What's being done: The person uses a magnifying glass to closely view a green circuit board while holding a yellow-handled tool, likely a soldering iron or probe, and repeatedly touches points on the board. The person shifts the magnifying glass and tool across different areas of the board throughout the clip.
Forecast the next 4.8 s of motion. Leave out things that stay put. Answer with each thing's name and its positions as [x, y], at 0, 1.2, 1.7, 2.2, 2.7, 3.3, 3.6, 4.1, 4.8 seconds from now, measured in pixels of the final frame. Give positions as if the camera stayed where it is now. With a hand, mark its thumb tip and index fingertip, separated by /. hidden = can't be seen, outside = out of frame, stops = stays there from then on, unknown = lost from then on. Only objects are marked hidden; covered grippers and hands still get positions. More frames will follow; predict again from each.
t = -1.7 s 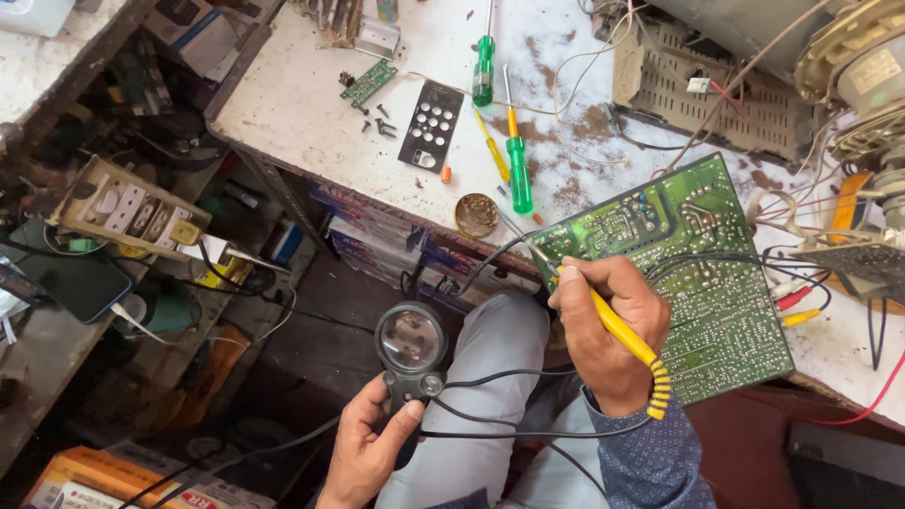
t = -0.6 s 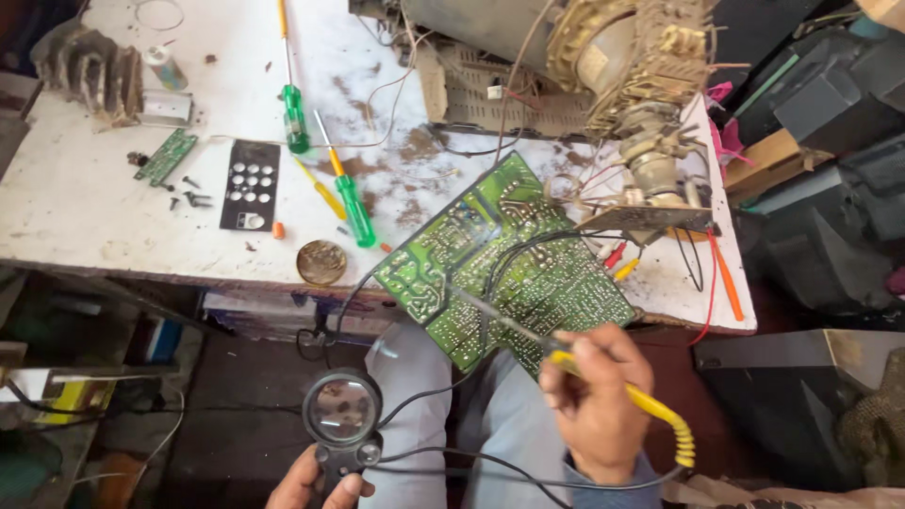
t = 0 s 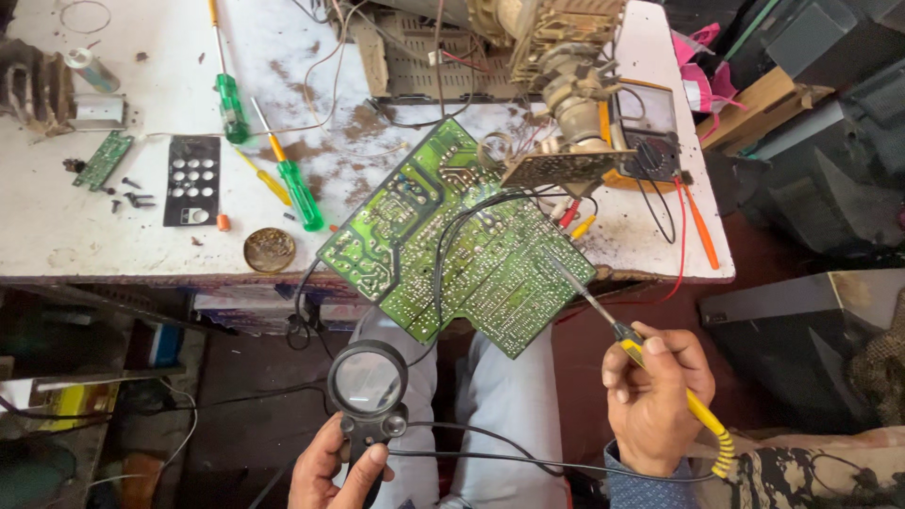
black magnifying glass: [369, 407] [384, 407] [381, 412] [381, 417] [493, 359] [547, 344] [546, 346] stops
yellow-handled soldering iron: [635, 346] [590, 298] [589, 303] [592, 307] [669, 355] [631, 369] [623, 364] [618, 360] [618, 358]
left hand: [382, 445]/[383, 415] [396, 446]/[394, 411] [394, 449]/[393, 416] [395, 455]/[389, 416] [501, 411]/[483, 390] [555, 389]/[541, 356] [555, 394]/[542, 357] [555, 396]/[541, 358] [553, 400]/[538, 363]
right hand: [658, 342]/[643, 333] [591, 296]/[593, 281] [592, 304]/[591, 290] [605, 306]/[597, 297] [691, 350]/[680, 353] [651, 366]/[636, 362] [644, 357]/[628, 351] [638, 351]/[623, 347] [637, 349]/[624, 346]

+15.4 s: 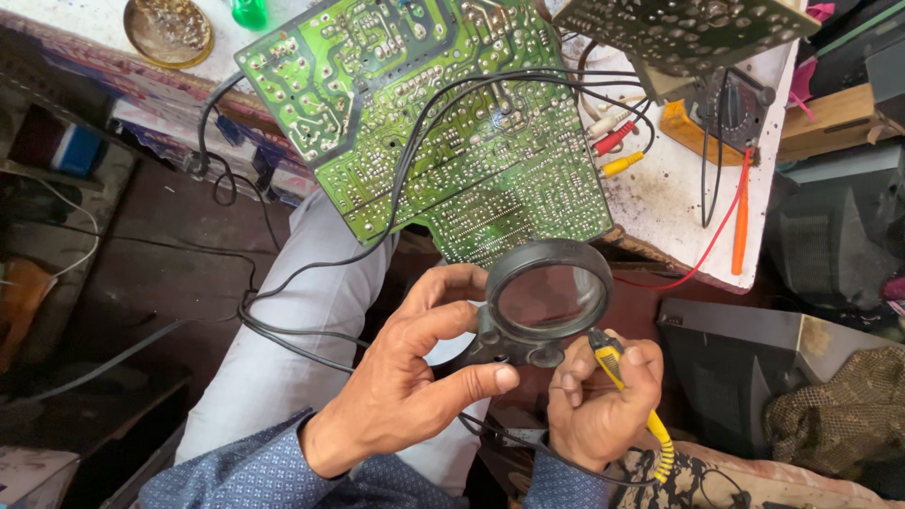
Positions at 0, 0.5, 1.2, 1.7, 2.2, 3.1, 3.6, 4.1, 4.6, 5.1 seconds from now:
black magnifying glass: [530, 321] [531, 321] [507, 328] stops
yellow-handled soldering iron: [608, 358] [611, 359] [586, 369] stops
left hand: [511, 387]/[505, 334] [511, 388]/[504, 331] [493, 394]/[493, 335] stops
right hand: [639, 351]/[620, 353] [640, 353]/[621, 356] [615, 363]/[600, 361] [611, 358]/[593, 356] [610, 358]/[593, 356] [611, 357]/[596, 354] stops

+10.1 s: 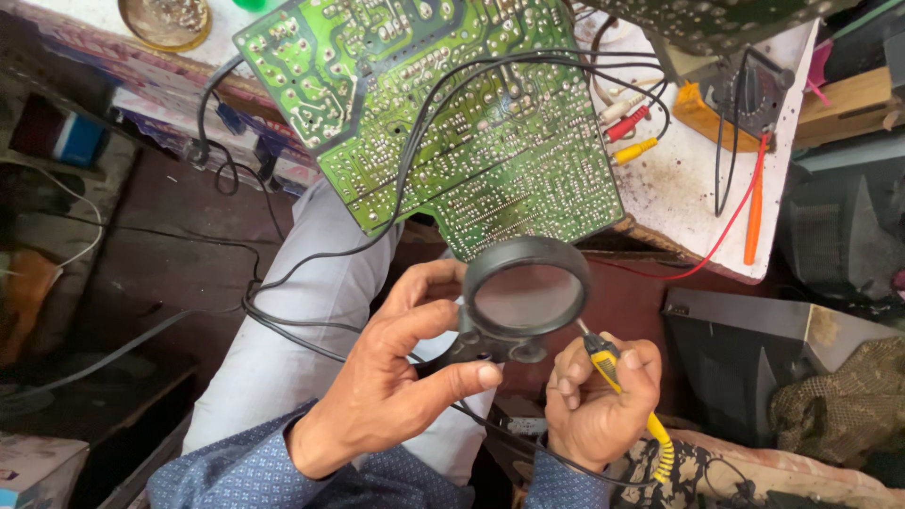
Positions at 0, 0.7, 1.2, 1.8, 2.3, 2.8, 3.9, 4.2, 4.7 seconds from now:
yellow-handled soldering iron: [604, 361] [586, 360] [584, 356] [570, 362] [552, 371] [561, 368] stops
right hand: [635, 353]/[617, 355] [619, 355]/[602, 355] [613, 348]/[600, 348] [597, 360]/[588, 357] [578, 372]/[564, 372] [594, 367]/[573, 363] [593, 374]/[580, 358] [593, 367]/[575, 359] [598, 363]/[581, 358]

